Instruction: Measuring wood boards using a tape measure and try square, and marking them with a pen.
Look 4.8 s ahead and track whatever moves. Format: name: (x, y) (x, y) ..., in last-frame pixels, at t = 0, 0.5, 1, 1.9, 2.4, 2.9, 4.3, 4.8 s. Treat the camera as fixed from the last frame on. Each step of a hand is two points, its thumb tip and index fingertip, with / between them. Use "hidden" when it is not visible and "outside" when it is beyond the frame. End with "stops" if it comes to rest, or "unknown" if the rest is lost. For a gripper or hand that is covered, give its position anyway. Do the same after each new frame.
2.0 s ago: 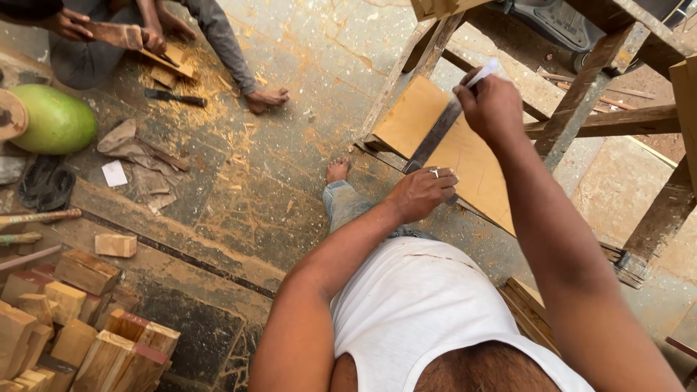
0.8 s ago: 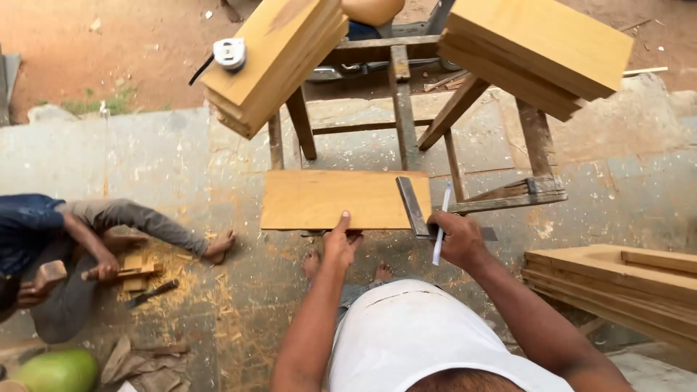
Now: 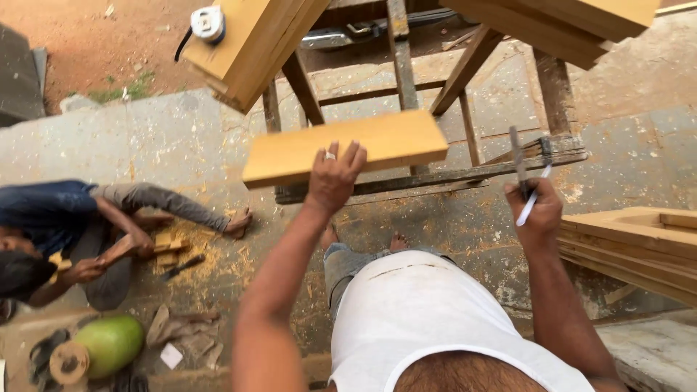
rectangular wooden board: (345, 148) (341, 180) (346, 185) stops
metal try square: (521, 169) (430, 203) (371, 157) (385, 168) (386, 169) (388, 173) (387, 175) (331, 192)
white ballpoint pen: (534, 196) (465, 214) (495, 165) (476, 198) (459, 187) (417, 155) (443, 215) (393, 215)
left hand: (351, 158)/(358, 147) (385, 213)/(384, 182) (371, 215)/(366, 197) (379, 218)/(377, 201) (378, 220)/(375, 203) (380, 221)/(377, 206) (379, 222)/(376, 206) (357, 222)/(356, 213)
right hand: (505, 186)/(517, 190) (448, 220)/(446, 217) (458, 169)/(463, 164) (452, 202)/(455, 195) (440, 181)/(440, 168) (401, 154)/(400, 147) (422, 218)/(416, 215) (383, 231)/(380, 213)

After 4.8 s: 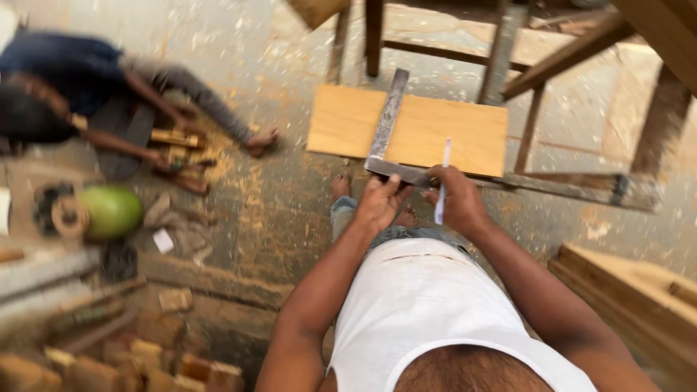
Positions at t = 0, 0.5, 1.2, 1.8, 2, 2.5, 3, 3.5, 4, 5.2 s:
metal try square: (384, 133) (356, 132) (356, 131) (356, 126) (356, 123) (360, 136) (363, 135) (438, 182) (607, 140) outside
white ballpoint pen: (443, 182) (425, 181) (431, 177) (431, 136) (369, 128) (365, 109) (450, 139) (479, 196) (621, 177) (658, 93)
left hand: (398, 174)/(398, 164) (389, 184)/(392, 175) (390, 183)/(391, 181) (393, 175)/(398, 175) (394, 178)/(398, 174) (394, 180)/(399, 179) (406, 183)/(407, 165) (422, 180)/(420, 150) (365, 153)/(389, 127) (371, 155)/(394, 124)
right hand: (424, 194)/(429, 174) (412, 191)/(413, 176) (413, 191)/(419, 175) (410, 135)/(406, 127) (356, 143)/(364, 141) (365, 117)/(361, 116) (432, 139)/(427, 125) (462, 196)/(471, 193) (587, 166)/(598, 166) (619, 99)/(641, 81)

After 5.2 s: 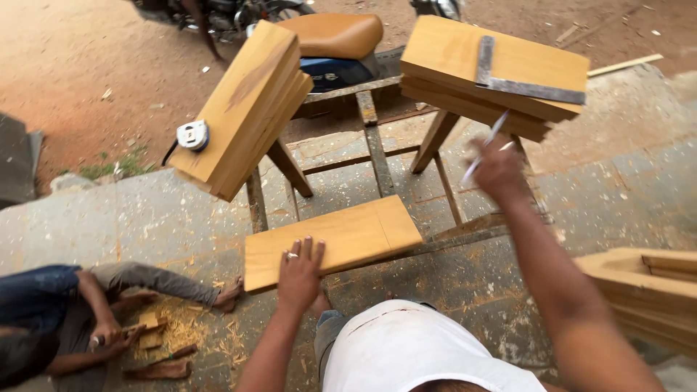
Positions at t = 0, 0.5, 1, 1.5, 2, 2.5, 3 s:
rectangular wooden board: (332, 243) (321, 209) (353, 214) (359, 218) (363, 237) (359, 245) (393, 234)
white ballpoint pen: (485, 147) (452, 218) (446, 193) (447, 204) (448, 210) (439, 228) (475, 292)
left hand: (313, 269)/(320, 238) (297, 225)/(286, 207) (276, 245)/(253, 225) (283, 243)/(267, 226) (276, 241)/(276, 241) (286, 245)/(284, 252) (340, 249)/(325, 232)
right hand: (466, 159)/(470, 144) (434, 225)/(439, 209) (427, 199)/(433, 177) (433, 209)/(436, 189) (435, 206)/(441, 199) (422, 231)/(434, 217) (454, 285)/(473, 276)

